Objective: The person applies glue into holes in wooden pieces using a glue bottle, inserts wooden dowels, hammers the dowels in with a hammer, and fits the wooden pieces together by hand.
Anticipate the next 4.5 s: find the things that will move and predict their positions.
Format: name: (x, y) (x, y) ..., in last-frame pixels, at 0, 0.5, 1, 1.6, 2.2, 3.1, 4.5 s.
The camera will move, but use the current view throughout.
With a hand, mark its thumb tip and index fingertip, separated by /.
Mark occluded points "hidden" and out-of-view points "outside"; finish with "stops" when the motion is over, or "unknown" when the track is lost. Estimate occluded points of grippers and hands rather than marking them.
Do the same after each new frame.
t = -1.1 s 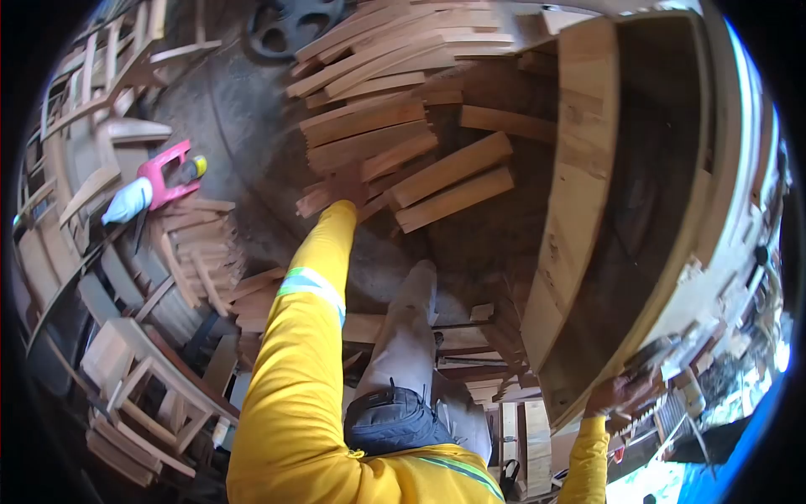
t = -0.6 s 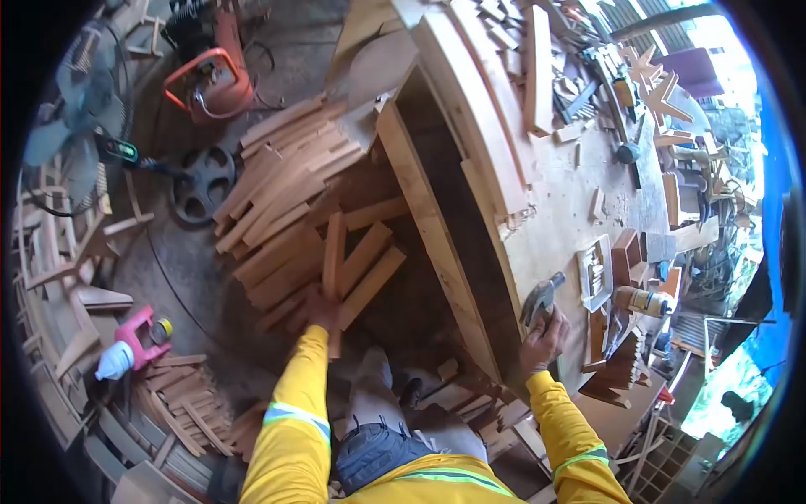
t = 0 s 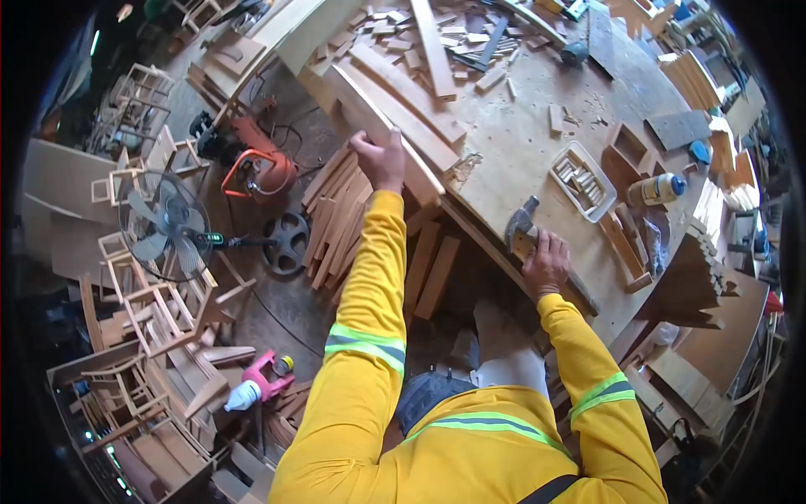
curved wooden slat: (384, 136) (418, 91) (418, 91) (403, 75) (393, 74) (414, 86) (493, 77)
stack of curved wooden slats: (409, 107) (409, 107) (409, 107) (383, 99) (378, 97) (383, 98) (469, 96)
left hand: (393, 129)/(369, 135) (419, 197)/(408, 196) (457, 227)/(435, 208) (460, 149)/(464, 112) (471, 136)/(457, 104) (438, 161)/(424, 128) (604, 234)/(600, 248)
right hand: (535, 249)/(540, 227) (536, 249)/(544, 229) (535, 250)/(544, 228) (536, 250)/(543, 227) (539, 245)/(544, 223) (578, 286)/(592, 263) (588, 340)/(597, 325)

